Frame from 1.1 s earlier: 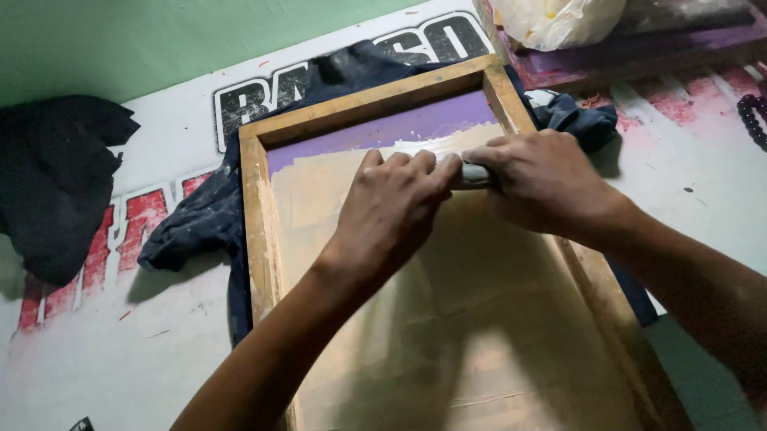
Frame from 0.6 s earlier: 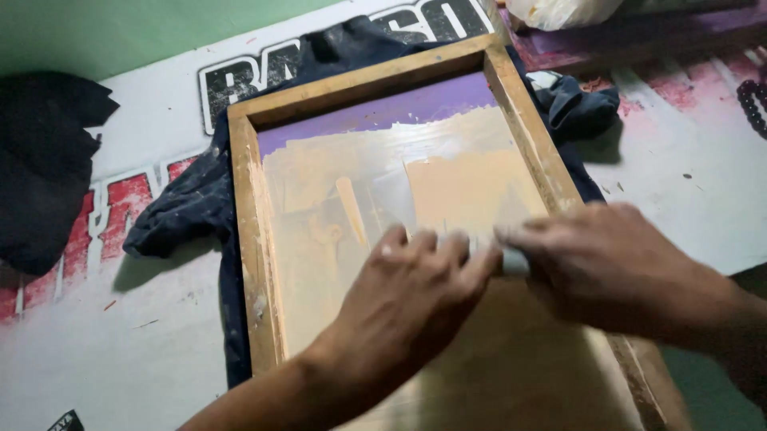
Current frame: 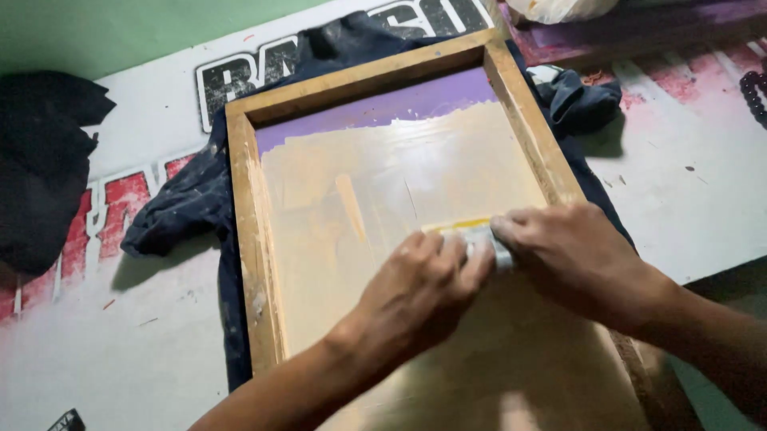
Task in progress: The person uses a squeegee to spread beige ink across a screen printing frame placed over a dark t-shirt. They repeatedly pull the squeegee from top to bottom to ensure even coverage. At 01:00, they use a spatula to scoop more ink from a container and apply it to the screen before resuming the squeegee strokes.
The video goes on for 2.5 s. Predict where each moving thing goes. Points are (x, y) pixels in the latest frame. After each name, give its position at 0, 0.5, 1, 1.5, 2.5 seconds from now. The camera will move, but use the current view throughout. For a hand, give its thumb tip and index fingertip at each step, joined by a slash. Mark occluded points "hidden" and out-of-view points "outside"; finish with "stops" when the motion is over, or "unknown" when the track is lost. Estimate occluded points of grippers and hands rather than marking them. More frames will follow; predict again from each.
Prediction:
metal squeegee with yellow blade: (485, 243) (434, 179) (491, 217) (499, 290) (502, 266)
left hand: (464, 278)/(480, 253) (414, 206)/(430, 177) (471, 236)/(484, 211) (479, 350)/(497, 317) (478, 283)/(494, 251)
right hand: (516, 255)/(512, 248) (465, 179)/(444, 170) (532, 219)/(490, 199) (536, 298)/(508, 277) (532, 263)/(508, 249)

